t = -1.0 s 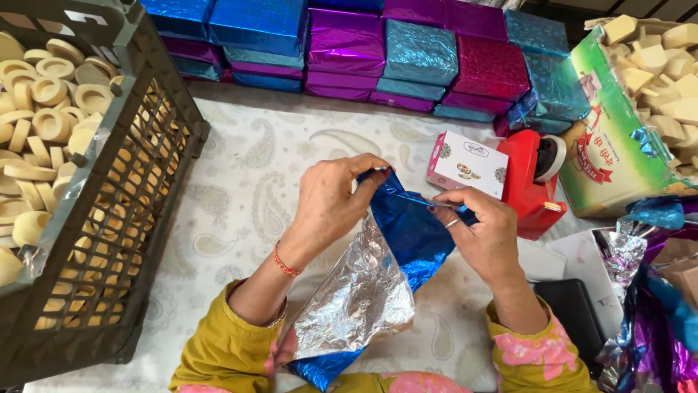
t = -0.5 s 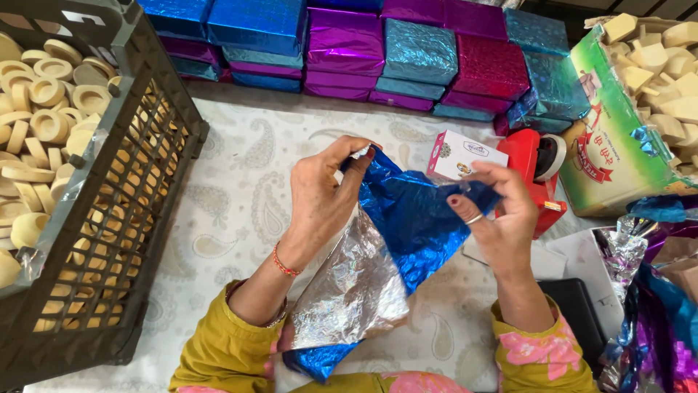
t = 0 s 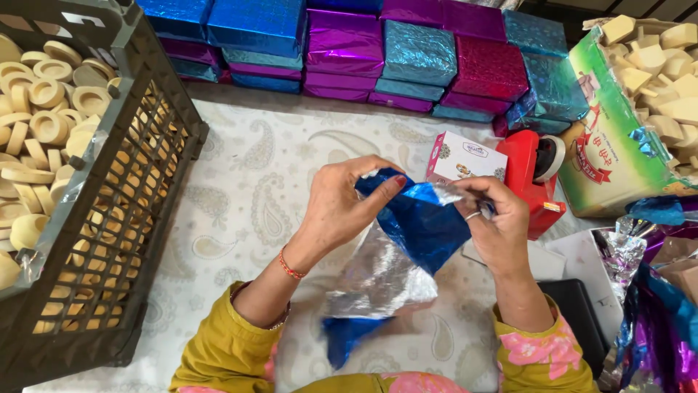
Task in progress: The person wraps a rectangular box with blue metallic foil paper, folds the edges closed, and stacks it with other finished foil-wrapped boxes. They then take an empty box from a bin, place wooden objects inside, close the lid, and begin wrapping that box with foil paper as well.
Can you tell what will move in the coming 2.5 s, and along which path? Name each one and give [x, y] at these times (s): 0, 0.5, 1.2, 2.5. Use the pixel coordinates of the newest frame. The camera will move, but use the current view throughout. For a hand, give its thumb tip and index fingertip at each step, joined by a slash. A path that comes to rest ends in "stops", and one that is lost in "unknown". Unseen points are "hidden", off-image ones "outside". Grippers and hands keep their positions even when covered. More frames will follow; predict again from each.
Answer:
blue and silver foil sheet: [395, 251] [426, 257] [446, 255] [448, 239]
left hand: [401, 181]/[399, 176] [391, 173]/[394, 170] [389, 167]/[389, 160] [393, 171]/[392, 170]
right hand: [455, 200]/[458, 186] [458, 196]/[464, 188] [452, 210]/[454, 197] [467, 192]/[475, 187]

